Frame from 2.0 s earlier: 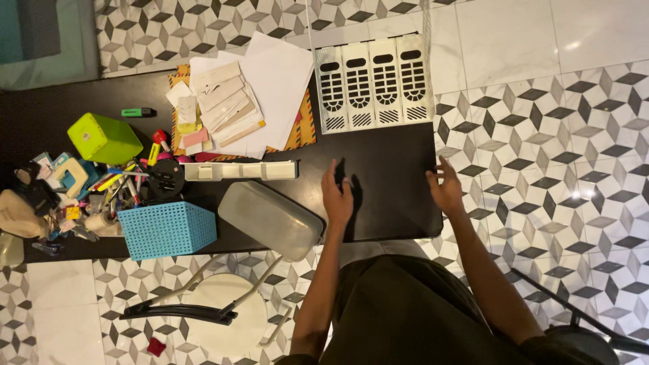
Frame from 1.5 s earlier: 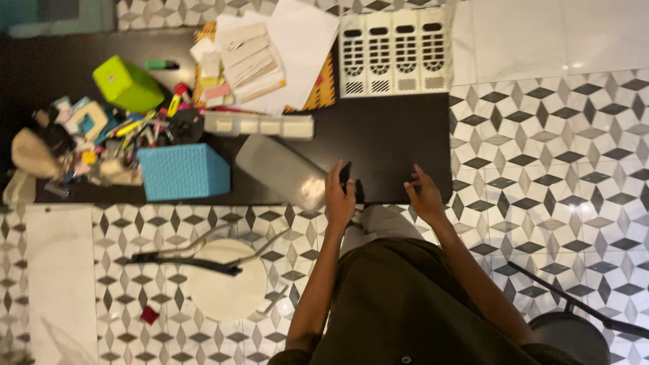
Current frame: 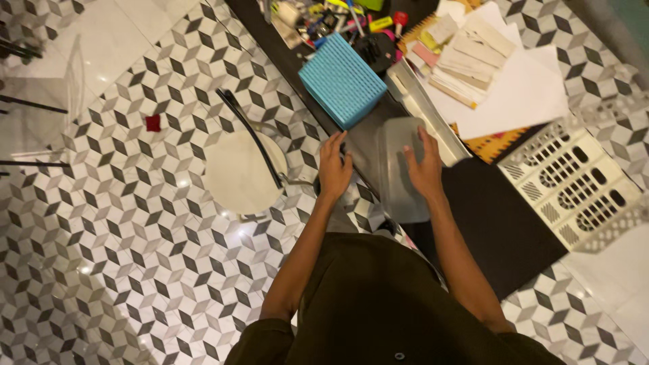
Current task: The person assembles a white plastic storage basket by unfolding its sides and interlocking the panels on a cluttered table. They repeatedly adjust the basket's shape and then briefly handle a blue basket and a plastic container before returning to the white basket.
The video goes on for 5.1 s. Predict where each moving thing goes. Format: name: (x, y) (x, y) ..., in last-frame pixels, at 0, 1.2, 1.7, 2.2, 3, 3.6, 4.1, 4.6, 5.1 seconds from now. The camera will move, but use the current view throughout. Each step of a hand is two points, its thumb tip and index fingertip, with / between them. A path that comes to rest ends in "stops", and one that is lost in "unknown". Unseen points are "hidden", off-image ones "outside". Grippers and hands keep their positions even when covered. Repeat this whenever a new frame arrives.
blue perforated plastic basket: (343, 81) (343, 81) (343, 81) (310, 71) outside outside outside outside outside
long white compartment tray: (426, 114) (426, 114) (426, 114) (426, 114) (426, 114) (389, 114) (380, 107) (382, 84) (343, 47)
left hand: (348, 153)/(343, 131) (253, 136)/(251, 122) (266, 32)/(265, 22) (288, 10)/(292, 10) outside outside outside outside (294, 1)/outside
right hand: (407, 147)/(421, 125) (341, 62)/(359, 41) (336, 63)/(357, 44) (326, 45)/(343, 43) (359, 33)/(368, 29) (378, 78)/(383, 74) (375, 77)/(377, 76) (375, 56)/(376, 51) (336, 30)/(337, 19)

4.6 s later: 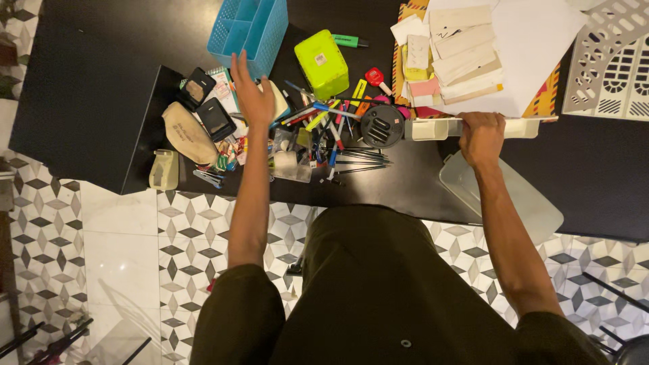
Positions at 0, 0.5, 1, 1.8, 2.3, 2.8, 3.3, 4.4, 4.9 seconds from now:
long white compartment tray: (477, 128) (422, 150) (380, 198) (384, 195) (381, 180) (376, 186) (378, 178) (372, 177) (372, 177)
left hand: (264, 78)/(243, 52) (345, 161)/(339, 142) (328, 200)/(327, 185) (329, 192)/(333, 179) (325, 180)/(326, 169) (320, 188)/(320, 176) (321, 183)/(316, 173) (232, 139)/(220, 125) (227, 134)/(219, 121)
right hand: (465, 122)/(460, 117) (418, 149)/(409, 139) (374, 191)/(368, 185) (390, 192)/(380, 183) (387, 175)/(376, 169) (382, 179)/(372, 172) (383, 173)/(373, 160) (301, 164)/(294, 152) (310, 164)/(305, 153)

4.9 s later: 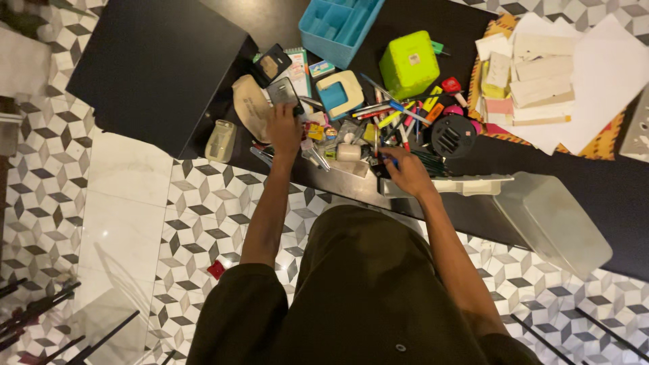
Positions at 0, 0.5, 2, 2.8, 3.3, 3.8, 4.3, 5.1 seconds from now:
black calculator cover: (284, 95) (288, 102) (404, 182) (371, 171) stops
left hand: (297, 118)/(293, 104) (279, 114)/(275, 101) (392, 188)/(399, 179) (372, 180)/(377, 166) (301, 128)/(300, 118) (281, 102)/(269, 83) (282, 99)/(268, 79) (244, 112)/(255, 109)
right hand: (387, 161)/(382, 150) (407, 166)/(402, 152) (411, 184)/(411, 174) (408, 177)/(403, 162) (382, 147)/(379, 137) (375, 144)/(372, 134) (381, 146)/(377, 135) (372, 154)/(368, 141)

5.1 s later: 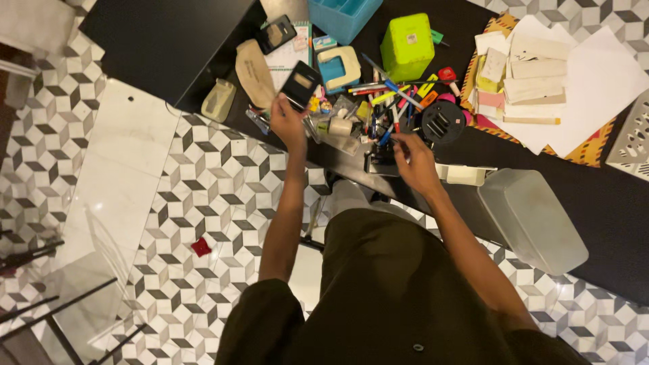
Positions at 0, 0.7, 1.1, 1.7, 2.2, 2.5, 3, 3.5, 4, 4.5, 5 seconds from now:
long white compartment tray: (436, 171) (436, 171) (436, 171) (436, 171) (436, 171) (436, 171) (436, 171) (436, 171) (425, 196) (443, 210) (447, 192)
black calculator cover: (382, 157) (382, 157) (382, 157) (382, 157) (382, 157) (382, 157) (382, 157) (382, 157) (387, 186) (399, 184) (411, 182)
black calculator: (300, 86) (362, 150) (380, 164) (396, 170) (382, 169) (383, 168) (382, 170) (378, 171) (378, 186) (389, 186) (402, 186)
left hand: (282, 96)/(292, 96) (339, 168)/(350, 165) (371, 182)/(371, 178) (366, 176)/(365, 168) (375, 178)/(371, 170) (376, 178)/(371, 173) (376, 179)/(370, 172) (375, 181)/(372, 166) (369, 199)/(375, 181) (434, 220)/(450, 207) (490, 225)/(509, 209)
right hand: (396, 147)/(394, 135) (381, 180)/(379, 154) (397, 190)/(387, 167) (402, 183)/(407, 172) (393, 182)/(398, 173) (394, 181)/(402, 173) (396, 182)/(405, 171) (394, 184)/(402, 172) (430, 212)/(432, 201) (465, 233)/(472, 223) (535, 235)/(546, 221)

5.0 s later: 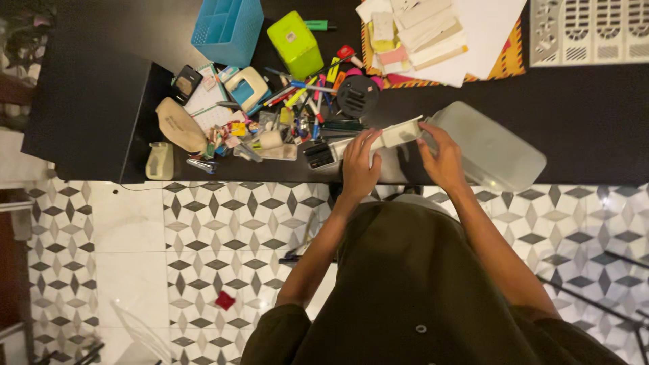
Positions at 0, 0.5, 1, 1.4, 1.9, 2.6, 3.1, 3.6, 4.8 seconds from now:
long white compartment tray: (365, 142) (345, 133) stops
black calculator cover: (317, 151) (299, 142) stops
black calculator: (319, 158) (302, 148) stops
left hand: (377, 154)/(379, 132) (457, 147)/(458, 124) (510, 150)/(514, 125) (583, 146)/(595, 120) outside outside outside outside (533, 32)/(524, 25)
right hand: (420, 140)/(422, 124) (500, 139)/(503, 118) (554, 150)/(562, 128) (633, 150)/(647, 129) outside outside outside outside (542, 25)/(538, 17)

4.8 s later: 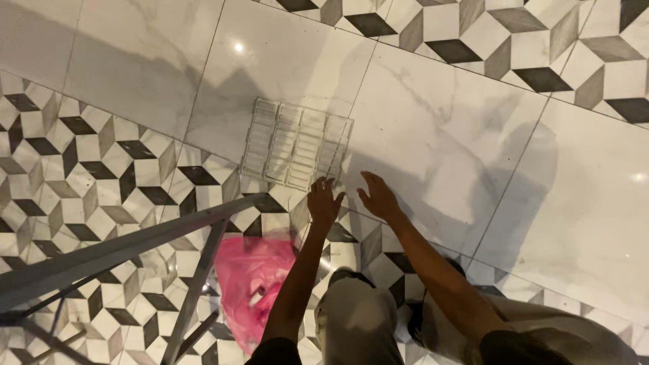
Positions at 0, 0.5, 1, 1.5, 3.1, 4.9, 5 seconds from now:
white slotted plastic panel: (296, 146) (290, 145) (335, 154) outside hidden hidden hidden
left hand: (343, 195)/(332, 179) (330, 182)/(328, 179) (334, 171)/(324, 165) outside unknown
right hand: (359, 190)/(363, 171) (359, 189)/(364, 171) (372, 215)/(386, 185) outside unknown

